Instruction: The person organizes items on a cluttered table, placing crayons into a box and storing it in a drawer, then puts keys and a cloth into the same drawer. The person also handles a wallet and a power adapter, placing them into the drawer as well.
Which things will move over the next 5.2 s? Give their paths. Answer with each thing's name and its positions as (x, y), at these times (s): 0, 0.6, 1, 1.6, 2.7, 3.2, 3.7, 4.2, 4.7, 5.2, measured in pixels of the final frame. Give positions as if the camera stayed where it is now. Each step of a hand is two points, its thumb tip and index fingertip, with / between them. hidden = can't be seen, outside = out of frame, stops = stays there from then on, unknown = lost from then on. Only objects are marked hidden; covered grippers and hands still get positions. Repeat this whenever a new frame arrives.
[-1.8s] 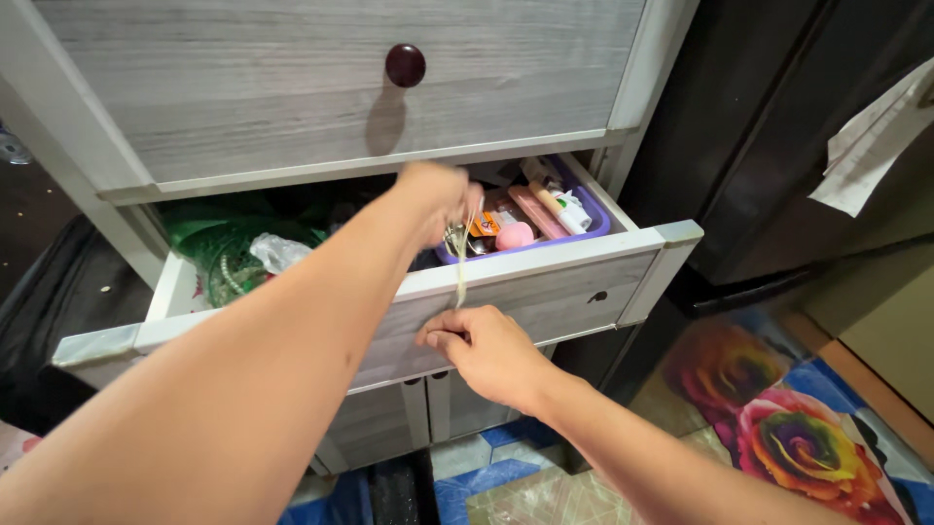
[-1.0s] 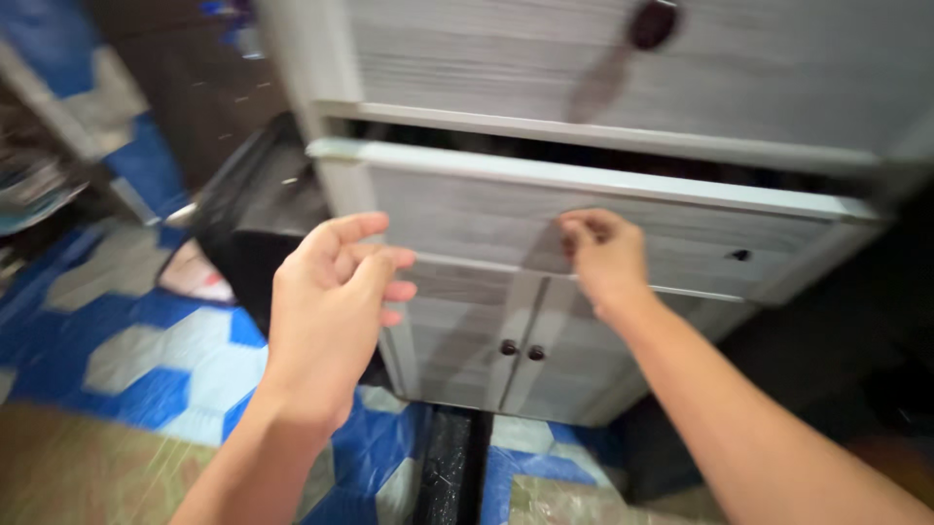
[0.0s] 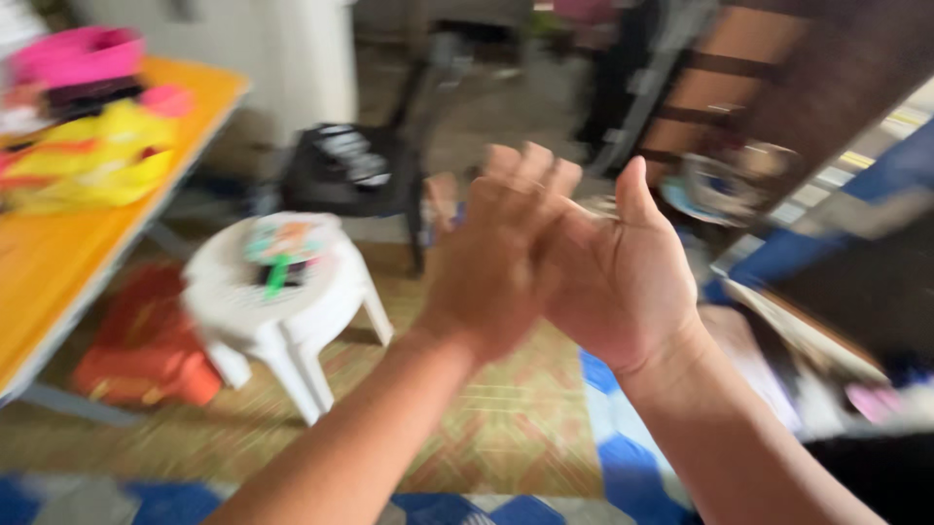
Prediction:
pink zippered pouch: (80, 58) (80, 58) (80, 58) (80, 58) (80, 58) (70, 89) outside outside outside outside
long clear plastic sleeve: hidden hidden hidden hidden (68, 161) (47, 146) outside stops
left hand: (575, 238)/(558, 168) (29, 236)/outside outside outside (13, 162)/(9, 157) outside outside outside outside outside
right hand: (646, 163)/(496, 173) outside outside outside (4, 170)/(34, 173) (44, 103)/(47, 103) outside outside outside (44, 226)/(45, 234)

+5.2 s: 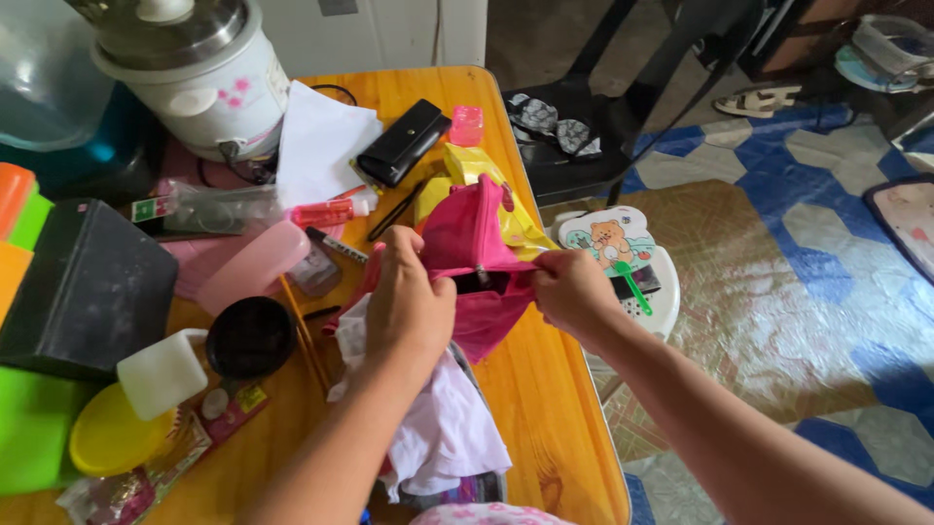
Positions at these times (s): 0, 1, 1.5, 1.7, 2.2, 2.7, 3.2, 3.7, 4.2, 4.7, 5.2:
pink zippered pouch: (474, 277) (502, 311) (508, 335) (499, 331) (504, 335) (511, 340) (523, 352) (502, 362) (515, 373) stops
small clear packet of trinkets: (105, 499) (105, 499) (105, 499) (105, 499) (105, 499) (105, 499) (105, 499) (105, 499) (105, 499) (114, 483) (138, 477)
left hand: (439, 279)/(410, 244) (485, 324)/(476, 314) (459, 305)/(455, 296) (452, 325)/(466, 306) (470, 345)/(468, 287) (475, 367)/(475, 291) (499, 386)/(470, 300) (490, 369)/(454, 306) (365, 320)/(367, 309) (134, 471)/(108, 491) (171, 445)/(148, 460)
right hand: (532, 274)/(521, 283) (513, 315)/(513, 310) (532, 272)/(541, 265) (507, 325)/(519, 298) (516, 359)/(516, 316) (526, 361)/(531, 336) (514, 365)/(527, 326) (485, 344)/(493, 320) (440, 293)/(431, 295) (312, 380)/(300, 382) (356, 374)/(342, 374)

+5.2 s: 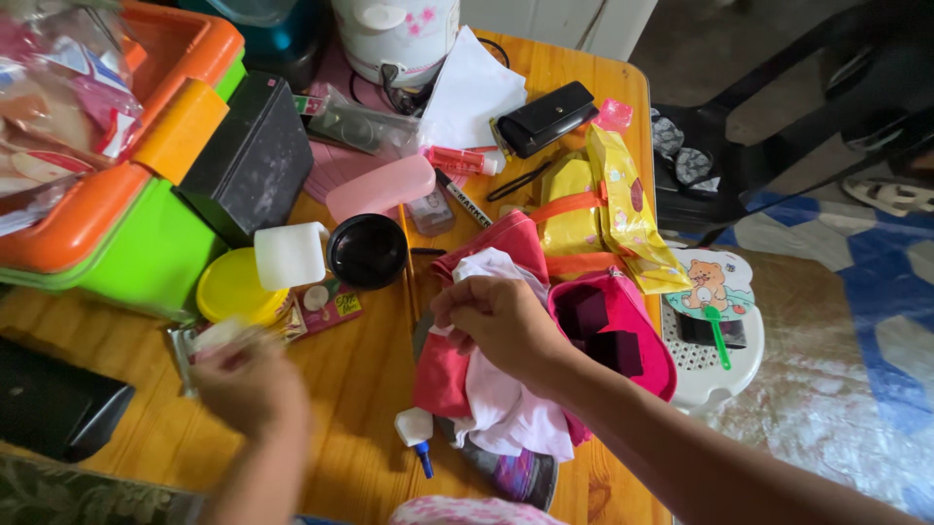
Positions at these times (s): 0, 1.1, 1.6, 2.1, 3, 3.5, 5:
pink zippered pouch: (613, 343) (613, 343) (599, 352) (575, 341) stops
white and red cloth garment: (493, 365) (493, 365) (493, 365) (493, 365) (472, 324) (462, 360) (445, 327)
yellow tote bag with orange handles: (606, 211) (606, 211) (606, 211) (606, 211) (576, 191) (557, 169) (519, 188)
small clear packet of trinkets: (226, 344) (663, 254) (571, 332) stops
small pale yellow case: hidden hidden hidden hidden (495, 203) (495, 203) (584, 241)
left hand: (264, 325)/(242, 331) (670, 286)/(684, 221) (557, 287)/(539, 254) (581, 312)/(569, 301) (516, 230)/(507, 235) (442, 262)/(444, 252) (434, 139)/(429, 133)
right hand: (455, 312)/(440, 309) (725, 252)/(672, 238) (632, 300)/(645, 279) (595, 318)/(593, 305) (545, 267)/(560, 231) (647, 200)/(649, 203) (584, 218)/(573, 223)

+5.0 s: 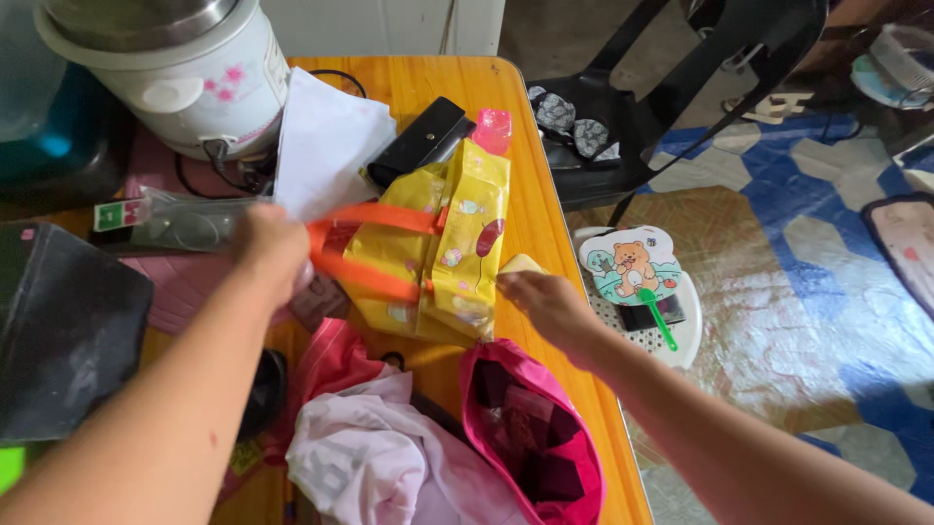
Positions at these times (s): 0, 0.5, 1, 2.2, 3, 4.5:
pink zippered pouch: (533, 435) (533, 435) (533, 435) (555, 442) (661, 488) (395, 419)
yellow tote bag with orange handles: (430, 248) (465, 255) stops
white paper sheet: (328, 143) (335, 134) (527, 187) (402, 244) stops
small pale yellow case: (522, 271) (550, 297) stops
left hand: (309, 227)/(303, 217) (314, 173)/(295, 160) (406, 178)/(406, 173) (523, 436)/(473, 378) (547, 478)/(534, 465) (173, 251)/(231, 244)
right hand: (509, 281)/(500, 281) (503, 286)/(497, 277) (480, 259)/(476, 251) (560, 408)/(551, 366) (563, 490)/(552, 468) (591, 505)/(524, 364)

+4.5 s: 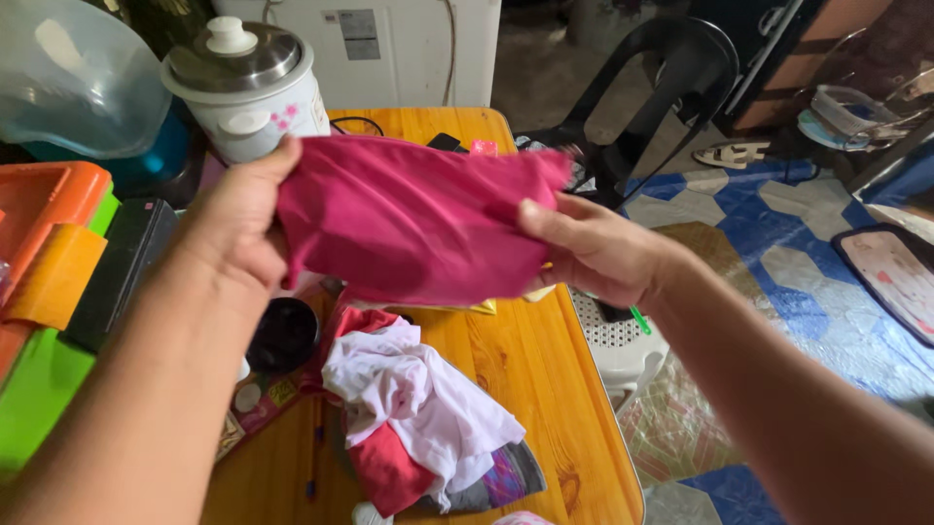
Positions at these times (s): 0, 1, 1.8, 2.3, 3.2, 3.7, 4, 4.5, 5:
pink zippered pouch: (420, 219) (300, 249) (585, 228) (778, 340) outside outside outside outside outside
white and red cloth garment: (409, 408) (436, 378) (625, 335) (816, 422) outside outside outside outside outside
left hand: (303, 137)/(326, 145) (278, 231)/(294, 227) (633, 262)/(562, 232) (803, 268)/(707, 233) outside outside outside outside outside
right hand: (518, 217)/(492, 206) (456, 326)/(457, 317) (652, 269)/(634, 264) (831, 297)/(775, 295) outside outside outside outside outside

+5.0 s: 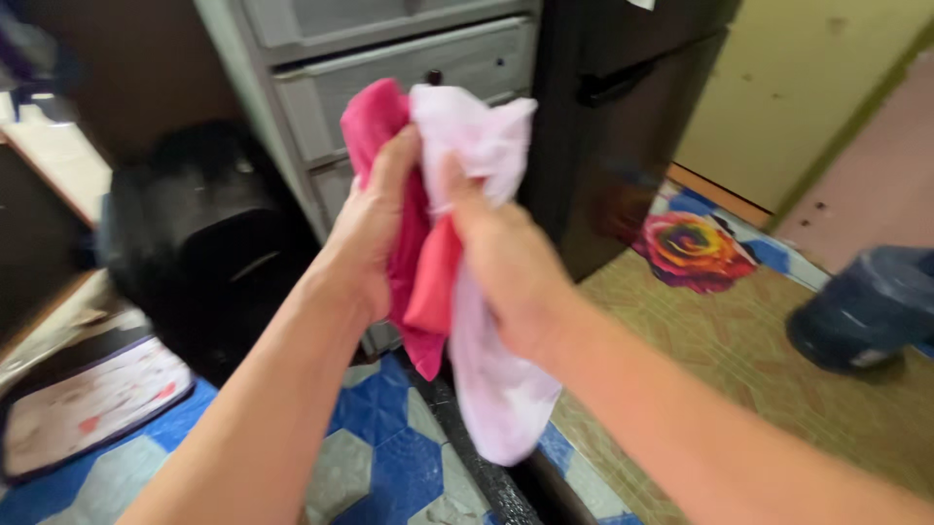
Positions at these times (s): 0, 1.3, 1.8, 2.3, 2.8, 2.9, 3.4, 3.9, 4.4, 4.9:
pink zippered pouch: (391, 204) outside outside outside outside outside outside outside outside outside
white and red cloth garment: (474, 270) (517, 35) (523, 16) (566, 44) (578, 36) (577, 42) (570, 45) outside (636, 36) outside
gray drawer with dark red knob: (379, 17) (379, 17) outside outside outside outside outside stops
left hand: (429, 125)/(458, 139) outside outside outside outside outside outside outside (504, 17)/outside outside
right hand: (473, 166)/(450, 179) outside outside outside outside outside outside outside outside outside

